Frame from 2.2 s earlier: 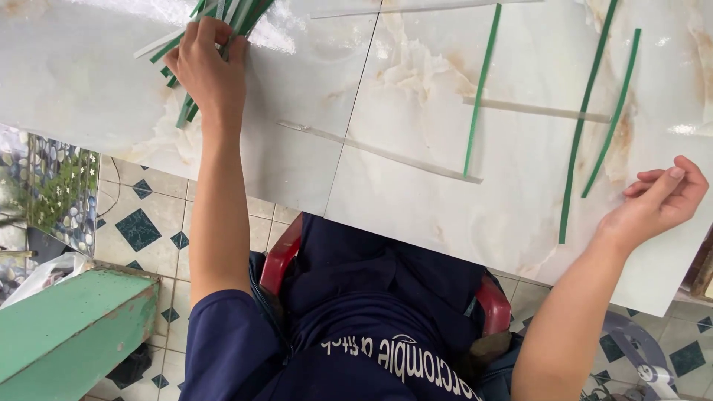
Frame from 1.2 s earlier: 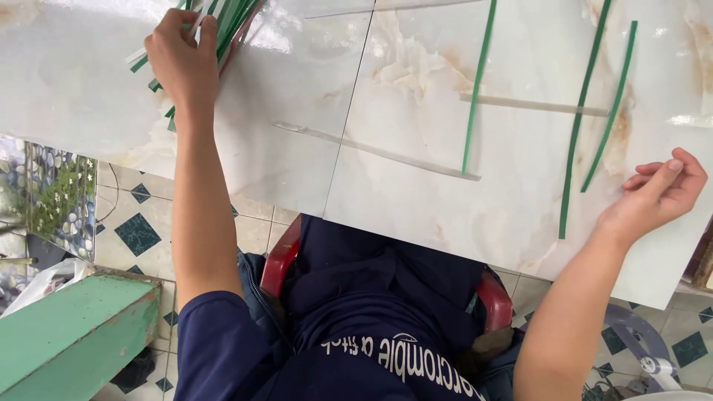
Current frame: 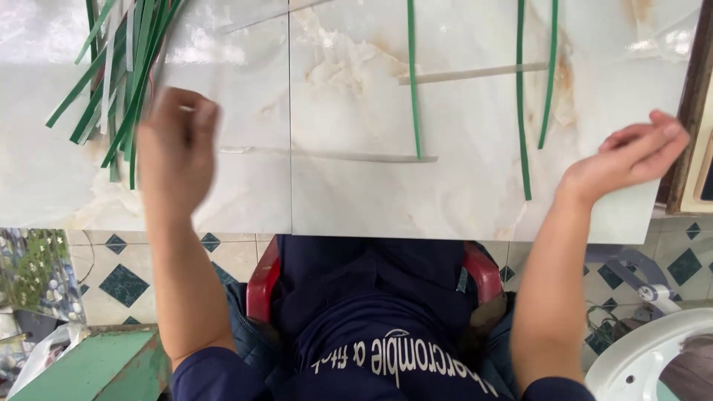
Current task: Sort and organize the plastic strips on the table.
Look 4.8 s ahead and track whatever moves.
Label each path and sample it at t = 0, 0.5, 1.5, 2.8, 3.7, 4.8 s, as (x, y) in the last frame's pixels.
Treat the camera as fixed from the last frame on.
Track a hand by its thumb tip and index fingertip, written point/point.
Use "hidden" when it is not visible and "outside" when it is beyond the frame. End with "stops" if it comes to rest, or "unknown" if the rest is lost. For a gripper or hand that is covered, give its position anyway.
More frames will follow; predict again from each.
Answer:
translucent white plastic strip: hidden (438, 140) (530, 177) (561, 201) (563, 201) (566, 213)
long translucent white plastic strip: hidden (572, 165) (481, 125) (459, 124) (381, 93) (434, 104)
left hand: (210, 105)/(207, 117) (394, 219)/(399, 219) (343, 190)/(358, 208) (334, 188)/(350, 204) (322, 183)/(331, 186) (339, 185)/(349, 190)
right hand: (669, 135)/(643, 121) (415, 203)/(391, 188) (567, 214)/(590, 205) (523, 195)/(538, 201) (551, 204)/(563, 194) (560, 205)/(550, 203)

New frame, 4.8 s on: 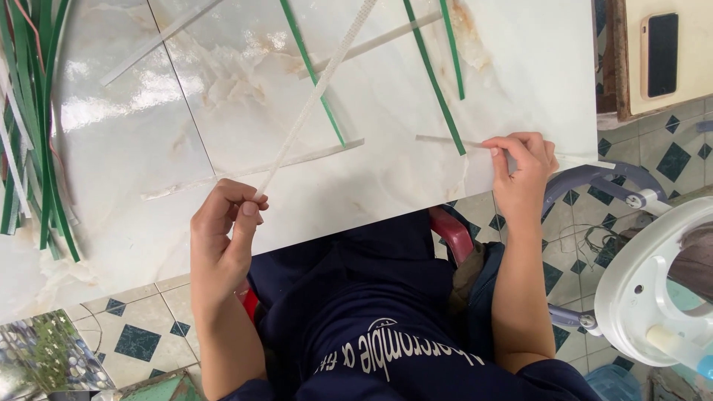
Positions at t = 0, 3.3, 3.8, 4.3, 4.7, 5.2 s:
left hand: (249, 201)/(263, 202) (274, 195)/(282, 199) (271, 216)/(280, 218) (47, 204)/(33, 197) (40, 199)/(40, 194) (56, 208)/(61, 211)

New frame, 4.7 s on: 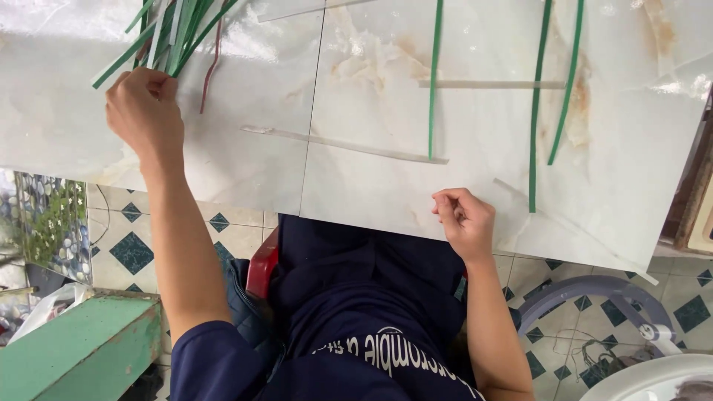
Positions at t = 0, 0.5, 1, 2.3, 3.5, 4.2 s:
long green plastic strip: hidden hidden (619, 135) (645, 112) (486, 89) (480, 94)
left hand: (164, 85)/(168, 81) (192, 96)/(195, 101) (432, 234)/(430, 237) (411, 211)/(401, 217) stops
right hand: (442, 196)/(437, 199) (446, 194)/(438, 200) (458, 211)/(433, 206) (652, 126)/(648, 120) (489, 99)/(488, 100) (485, 102)/(491, 105)

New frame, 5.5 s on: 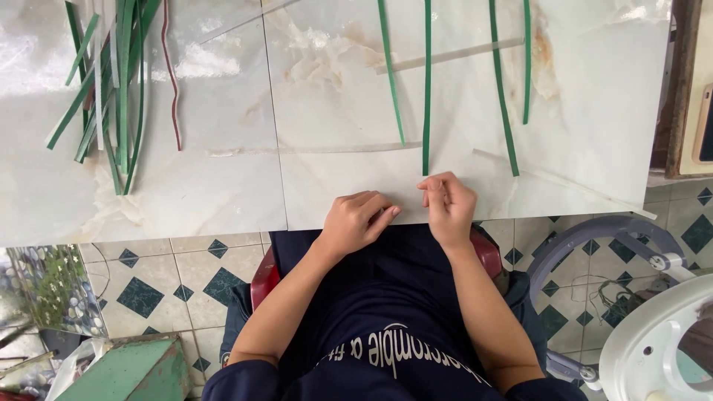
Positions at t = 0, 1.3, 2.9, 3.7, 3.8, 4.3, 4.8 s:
green plastic strip: (389, 62) (389, 62) (357, 57) (381, 83) (371, 74) (342, 78) (312, 74)
long green plastic strip: (497, 69) (497, 69) (497, 69) (397, 146) (391, 141) (348, 57) (313, 61)
curved green plastic strip: (528, 49) (528, 49) (528, 49) (398, 26) (385, 14) (356, 28) (317, 20)
translucent white plastic strip: (563, 180) (563, 180) (563, 180) (413, 166) (412, 171) (383, 141) (408, 131)
translucent white plastic strip: (315, 150) (361, 138) (371, 106) hidden hidden hidden hidden
translucent white plastic strip: (267, 11) (267, 11) (327, 20) hidden hidden hidden hidden
left hand: (398, 205)/(389, 212) (307, 133)/(214, 46) (346, 12)/outside (389, 62)/(371, 31) (376, 48)/(359, 18) (358, 50)/(326, 11) (332, 53)/(326, 19)
right hand: (432, 177)/(422, 188) (616, 130)/(681, 126) outside (367, 87)/(374, 39) (350, 72)/(361, 27) (399, 75)/(401, 50) (454, 144)/(455, 141)

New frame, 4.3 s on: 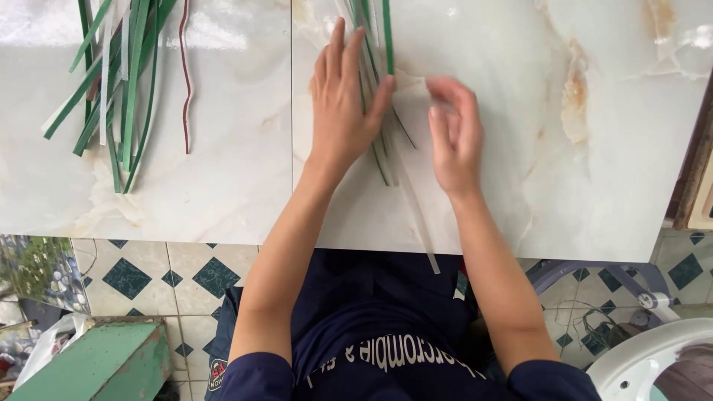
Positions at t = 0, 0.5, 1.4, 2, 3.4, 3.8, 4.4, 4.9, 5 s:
green plastic strip: (368, 100) (335, 90) (290, 104) (300, 77) (297, 71) stops
long green plastic strip: (375, 78) (337, 75) (266, 52) (268, 72) (269, 42) stops
curved green plastic strip: (389, 50) (348, 35) (327, 55) (344, 29) (321, 6) stops
translucent white plastic strip: (403, 173) (427, 153) (383, 67) (380, 57) (446, 65) (447, 48) (444, 60) (442, 55) (439, 54)
translucent white plastic strip: hidden hidden hidden hidden (455, 11) (454, 21) (450, 33) stops
left hand: (390, 76)/(361, 31) (360, 72)/(358, 37) (325, 103)/(303, 76) (348, 105)/(343, 79) (453, 24)/(454, 21) (459, 27)/(455, 23) (457, 20)/(455, 27) (452, 17)/(448, 33) (449, 16)/(445, 32)
right hand: (431, 111)/(437, 84) (475, 182)/(476, 178) (394, 69)/(391, 73) (379, 83)/(398, 49) (478, 21)/(474, 23) (469, 24)/(466, 20) (470, 22)/(466, 17) (460, 29)/(457, 14) (458, 31)/(456, 13)

